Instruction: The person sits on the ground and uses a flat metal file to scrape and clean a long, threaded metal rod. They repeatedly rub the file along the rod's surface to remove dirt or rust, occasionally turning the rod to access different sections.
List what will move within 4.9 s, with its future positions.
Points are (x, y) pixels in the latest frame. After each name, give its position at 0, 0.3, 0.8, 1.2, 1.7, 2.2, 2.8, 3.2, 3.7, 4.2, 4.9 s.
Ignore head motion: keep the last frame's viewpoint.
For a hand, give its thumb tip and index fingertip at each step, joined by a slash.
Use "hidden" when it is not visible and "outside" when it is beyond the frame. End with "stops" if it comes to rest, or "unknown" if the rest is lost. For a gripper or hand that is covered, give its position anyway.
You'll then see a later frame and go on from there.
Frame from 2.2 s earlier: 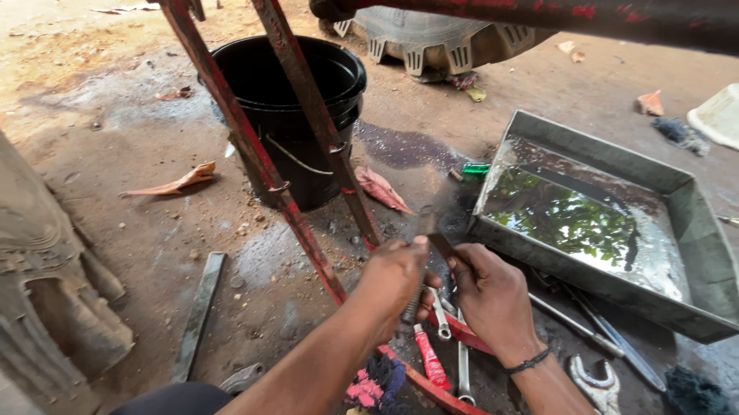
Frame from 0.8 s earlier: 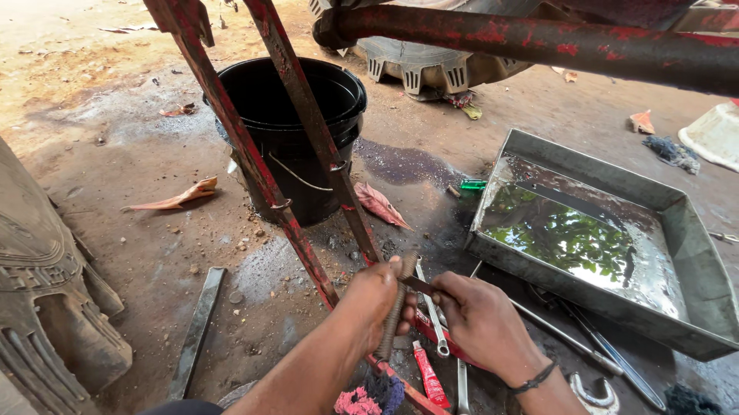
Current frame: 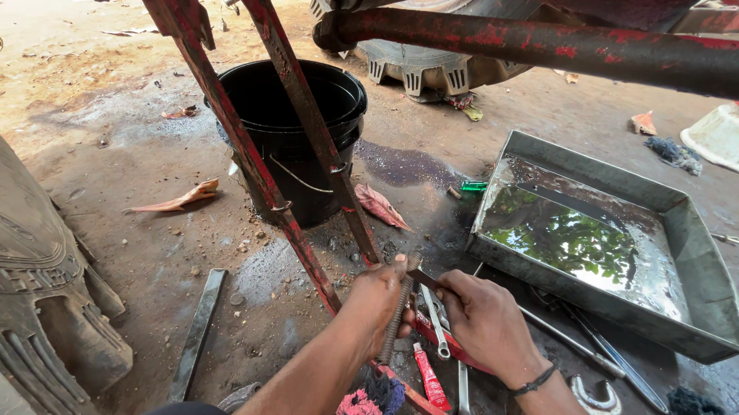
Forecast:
long ribbed metal rod (coil spring): (397, 310) (396, 321) (405, 314) (412, 321) (418, 321) (418, 322) (410, 307) (409, 306) (412, 298) (407, 304) (412, 313)
flat dark metal file: (427, 280) (432, 267) (432, 270) (433, 272) (440, 278) (440, 270) (451, 278) (447, 274) (451, 271) (449, 263) (445, 275)
left hand: (401, 257)/(409, 283) (410, 264)/(409, 281) (404, 257)/(418, 285) (420, 274)/(427, 292) (427, 281)/(440, 294) (425, 276)/(435, 284) (419, 267)/(428, 284) (420, 263)/(427, 275) (411, 264)/(427, 263) (419, 259)/(421, 270) (422, 273)/(428, 284)
right hand: (444, 295)/(443, 286) (447, 285)/(446, 277) (443, 288)/(444, 278) (449, 287)/(449, 275) (453, 291)/(452, 283) (452, 285)/(454, 277) (463, 288)/(460, 278) (465, 285)/(460, 275) (464, 282)/(463, 272) (460, 278)/(460, 268) (456, 284)/(455, 275)

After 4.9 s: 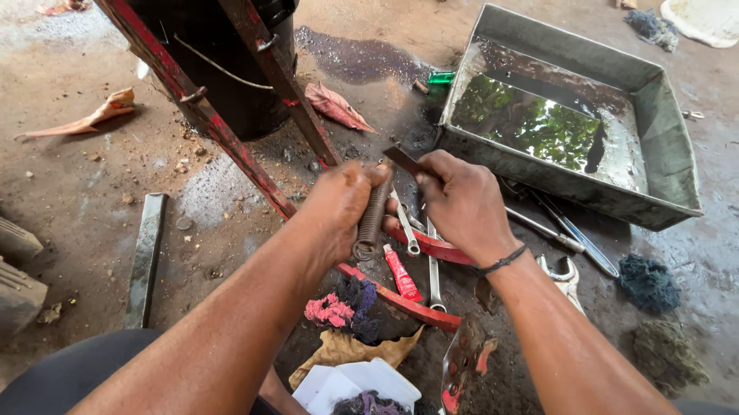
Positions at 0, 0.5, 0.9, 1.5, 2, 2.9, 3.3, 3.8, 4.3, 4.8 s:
long ribbed metal rod (coil spring): (374, 210) (373, 195) (361, 182) (363, 185) (360, 181) (353, 181) (347, 171) (343, 175) (342, 175) (337, 172)
flat dark metal file: (406, 163) (400, 158) (406, 157) (374, 175) (380, 183) (362, 196) (362, 187) (359, 189) (360, 182) (372, 180)
left hand: (383, 165)/(390, 178) (366, 159)/(385, 166) (358, 141)/(367, 164) (353, 142)/(372, 152) (346, 136)/(370, 144) (341, 124)/(357, 141) (322, 124)/(342, 136) (313, 114)/(341, 134) stops
right hand: (419, 171)/(418, 162) (417, 171)/(417, 165) (420, 170)/(420, 163) (399, 186)/(398, 178) (397, 191)/(393, 180) (388, 193)/(374, 180) (382, 184)/(379, 173) (379, 192)/(377, 177) (377, 184)/(376, 173) (381, 183)/(383, 171)

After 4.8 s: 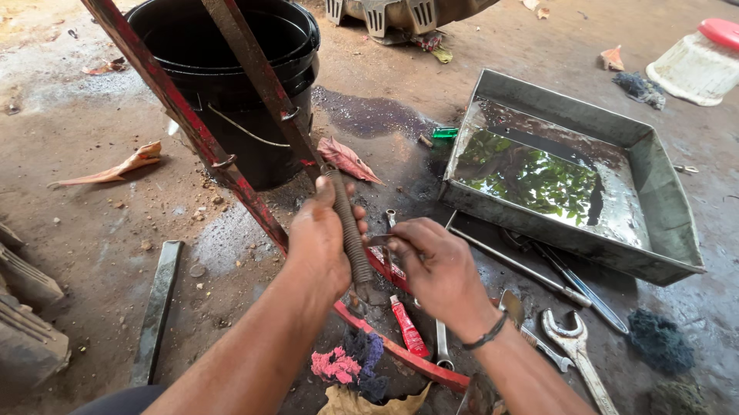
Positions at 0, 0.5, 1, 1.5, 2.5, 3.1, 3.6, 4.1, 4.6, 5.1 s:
long ribbed metal rod (coil spring): (349, 227) (367, 239) (370, 240) (376, 277) (359, 229) (380, 207) (394, 222) (387, 277) (364, 250) (358, 249)
flat dark metal file: (382, 239) (399, 231) (387, 227) (378, 238) (390, 233) (403, 221) (409, 216) (405, 215) (376, 226) (383, 240)
left hand: (325, 179)/(352, 192) (345, 179)/(369, 196) (349, 182)/(375, 197) (373, 202)/(378, 214) (333, 173)/(351, 189) (355, 180)/(382, 185) (386, 191)/(404, 205) (393, 190)/(400, 217) (353, 174)/(372, 192) (333, 179)/(362, 191)
right hand: (391, 241)/(392, 230) (408, 232)/(410, 223) (401, 230)/(401, 219) (366, 257)/(378, 219) (366, 259)/(396, 212) (378, 243)/(415, 202) (384, 231)/(411, 203) (402, 227)/(402, 220) (393, 232)/(392, 221) (393, 242)/(395, 233)

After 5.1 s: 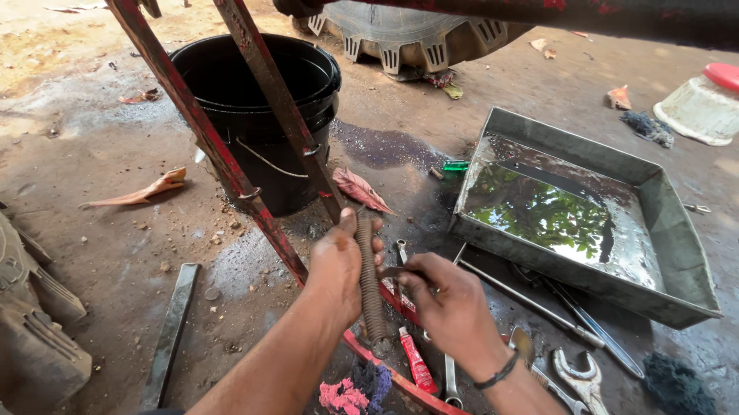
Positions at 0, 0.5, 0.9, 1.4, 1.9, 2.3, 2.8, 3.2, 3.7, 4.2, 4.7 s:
long ribbed metal rod (coil spring): (368, 279) (367, 280) (364, 285) (354, 265) (355, 265) (352, 267) (350, 264) (354, 267) (360, 263) (373, 271) (372, 279)
flat dark metal file: (394, 272) (391, 270) (377, 281) (391, 275) (380, 277) (370, 282) (378, 283) (391, 276) (380, 278) (378, 275) (390, 271)
left hand: (347, 211)/(374, 223) (345, 194)/(364, 223) (340, 188)/(357, 220) (325, 195)/(348, 229) (317, 194)/(346, 226) (302, 196)/(341, 225) (291, 198)/(331, 223) (306, 191)/(335, 221) (323, 192)/(349, 216) (334, 198)/(367, 216) (337, 206)/(368, 224)
right hand: (404, 275)/(406, 266) (404, 275)/(408, 266) (391, 286)/(394, 277) (402, 273)/(407, 264) (393, 281)/(397, 270) (387, 284)/(390, 274) (388, 287)/(391, 278) (398, 280)/(398, 271) (395, 282)/(396, 271) (391, 281)/(395, 268) (402, 274)/(406, 264)

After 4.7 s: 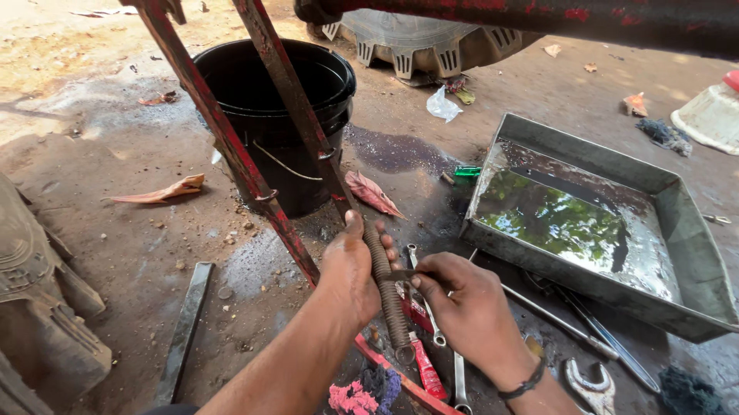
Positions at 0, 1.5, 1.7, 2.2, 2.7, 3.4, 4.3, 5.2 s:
long ribbed metal rod (coil spring): (385, 282) (388, 294) (392, 296) (391, 280) (401, 263) (426, 286) (427, 262) (409, 260)
flat dark metal file: (403, 274) (412, 276) (403, 270) (415, 270) (439, 242) (429, 252) (440, 253) (439, 255)
left hand: (350, 209)/(381, 228) (376, 224)/(397, 237) (378, 223)/(399, 236) (369, 215)/(387, 232) (414, 253)/(418, 269) (425, 266)/(418, 282) (429, 261)/(425, 264) (417, 247)/(421, 257)
right hand: (415, 278)/(419, 268) (424, 277)/(429, 270) (423, 275)/(428, 268) (408, 291)/(396, 278) (434, 259)/(428, 262) (443, 270)/(445, 264) stops

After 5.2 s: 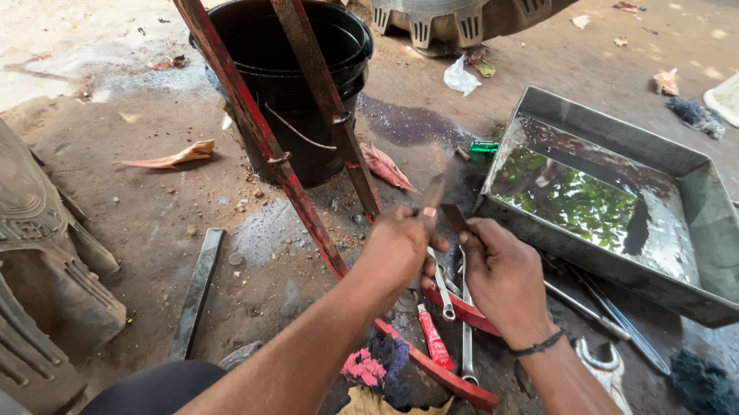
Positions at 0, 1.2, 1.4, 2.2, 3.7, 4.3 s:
long ribbed metal rod (coil spring): (425, 225) (432, 226) (443, 219) (429, 229) (430, 220) (430, 218)
flat dark metal file: (456, 220) (465, 216) (453, 207) (461, 202) (446, 207) (458, 218)
left hand: (434, 211)/(437, 223) (442, 219)/(444, 224) (458, 230)/(452, 229) (447, 223)/(438, 215) (422, 216)/(431, 216) (428, 233)/(436, 215)
right hand: (466, 234)/(466, 225) (481, 229)/(477, 217) (472, 230)/(467, 218) (477, 227)/(473, 212) (469, 228)/(465, 215) (476, 234)/(473, 220)

